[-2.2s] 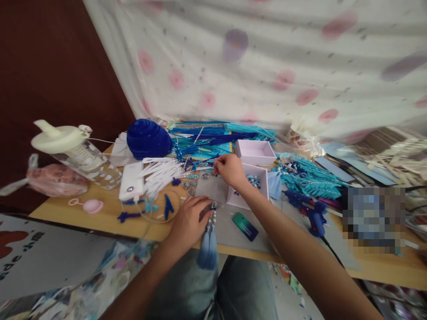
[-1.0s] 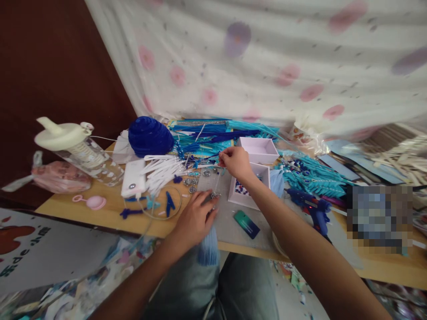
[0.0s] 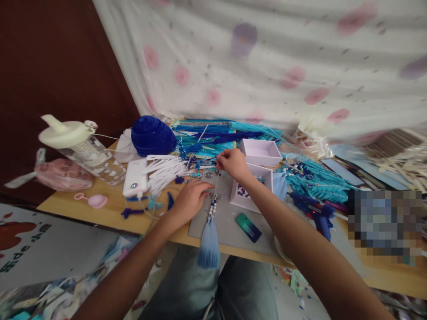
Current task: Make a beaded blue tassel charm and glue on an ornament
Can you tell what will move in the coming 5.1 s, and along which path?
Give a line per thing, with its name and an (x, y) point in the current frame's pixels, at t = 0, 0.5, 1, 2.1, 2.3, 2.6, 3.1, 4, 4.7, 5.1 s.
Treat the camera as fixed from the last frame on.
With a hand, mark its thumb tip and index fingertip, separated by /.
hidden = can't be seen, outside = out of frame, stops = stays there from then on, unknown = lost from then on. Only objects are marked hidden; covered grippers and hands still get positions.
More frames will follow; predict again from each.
left hand: (206, 191)/(215, 189) (208, 194)/(216, 189) (206, 195)/(215, 191) (207, 197)/(215, 191) (207, 197)/(214, 191) (209, 197)/(215, 192) (207, 196)/(214, 190) (208, 191)/(210, 194) (206, 201)/(208, 201) (204, 197)/(208, 197)
right hand: (219, 157)/(216, 161) (220, 161)/(217, 164) (223, 164)/(220, 161) (211, 212)/(209, 206) (211, 213)/(209, 206) (209, 216)/(213, 213) (213, 211)/(213, 208) (218, 199)/(210, 196) (219, 211)/(215, 209) (232, 200)/(228, 198)

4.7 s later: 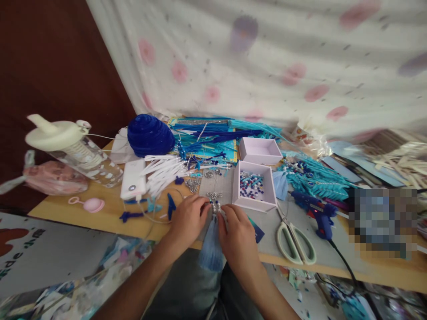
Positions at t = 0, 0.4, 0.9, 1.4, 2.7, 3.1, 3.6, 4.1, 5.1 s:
white box of beads: (254, 186) (254, 186) (266, 182) stops
left hand: (208, 202)/(210, 202) (206, 198)/(210, 198) (207, 195)/(210, 195) (211, 189)/(211, 194) (211, 222)/(218, 213) (209, 201)/(212, 199) (209, 195)/(213, 194) stops
right hand: (221, 213)/(217, 210) (234, 201)/(230, 199) (253, 196)/(249, 194) (219, 189)/(217, 191) (215, 181)/(217, 188) (215, 181)/(219, 187) (213, 180)/(216, 186) (218, 181)/(217, 185) (218, 181)/(216, 183)

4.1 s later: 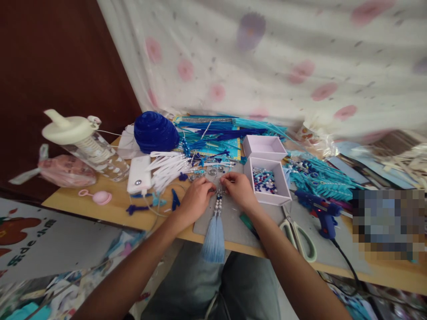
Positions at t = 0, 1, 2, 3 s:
left hand: (213, 191)/(216, 191) (214, 192)/(217, 192) (220, 219)/(225, 215) (209, 205)/(216, 198)
right hand: (221, 178)/(221, 183) (221, 179)/(219, 180) (224, 179)/(222, 178) (244, 175)/(237, 171)

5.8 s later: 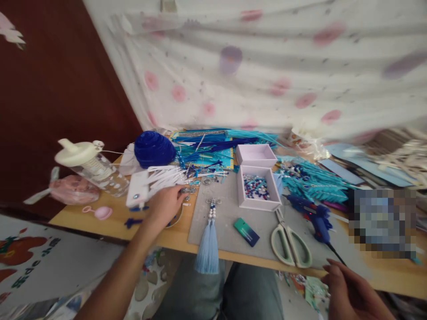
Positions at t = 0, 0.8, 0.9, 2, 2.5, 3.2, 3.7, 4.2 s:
blue pipe cleaner flower: hidden hidden hidden hidden hidden (194, 114) (187, 128) (187, 128)
left hand: (182, 193)/(183, 188) (181, 188)/(179, 186) (181, 188)/(180, 186) (181, 197)/(187, 193) (188, 180)/(186, 170) (191, 121)/(189, 114) (197, 187)/(199, 185) (213, 219)/(214, 208)
right hand: (324, 265)/(326, 258) (321, 234)/(332, 227) (316, 229)/(324, 222) (307, 226)/(319, 221) stops

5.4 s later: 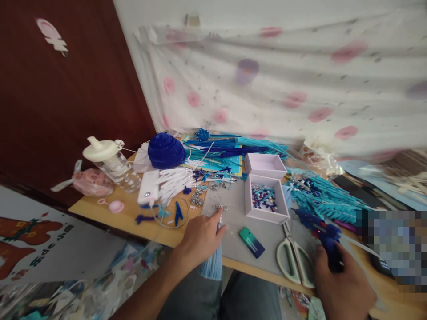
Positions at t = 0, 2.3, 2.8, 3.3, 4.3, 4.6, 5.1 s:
light blue beaded tassel charm: (215, 254) (212, 247) stops
blue hot glue gun: (324, 231) hidden hidden (386, 268) (246, 222) (247, 223) (243, 220)
left hand: (223, 226)/(220, 209) (244, 165)/(250, 161) (263, 185)/(272, 175) (264, 181)/(274, 181) (215, 205)/(219, 207) (212, 199)/(217, 202) (213, 199)/(219, 202)

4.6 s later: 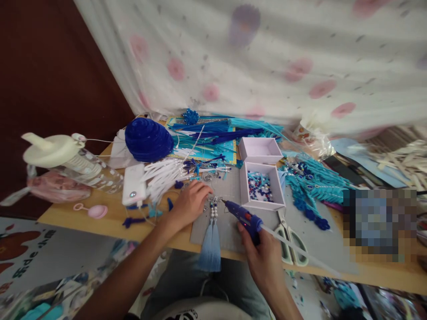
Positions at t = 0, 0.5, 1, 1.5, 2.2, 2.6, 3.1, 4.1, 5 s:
blue hot glue gun: (246, 218) (241, 215) (242, 215) (240, 214) (238, 212) (237, 211) (237, 211) (242, 212) (241, 214)
left hand: (207, 194)/(213, 196) (208, 193)/(214, 195) (210, 187)/(222, 190) (213, 188)/(214, 192) (215, 200)/(216, 199) (211, 200)/(216, 197) (210, 196)/(214, 194) (208, 196)/(213, 197) (203, 193)/(207, 194)
right hand: (242, 226)/(240, 219) (239, 222)/(236, 219) (239, 222)/(237, 223) (239, 222)/(236, 219) (237, 219)/(235, 213) (236, 218)/(233, 213) (236, 218)/(235, 215) (241, 219)/(238, 215) (239, 221)/(237, 218)

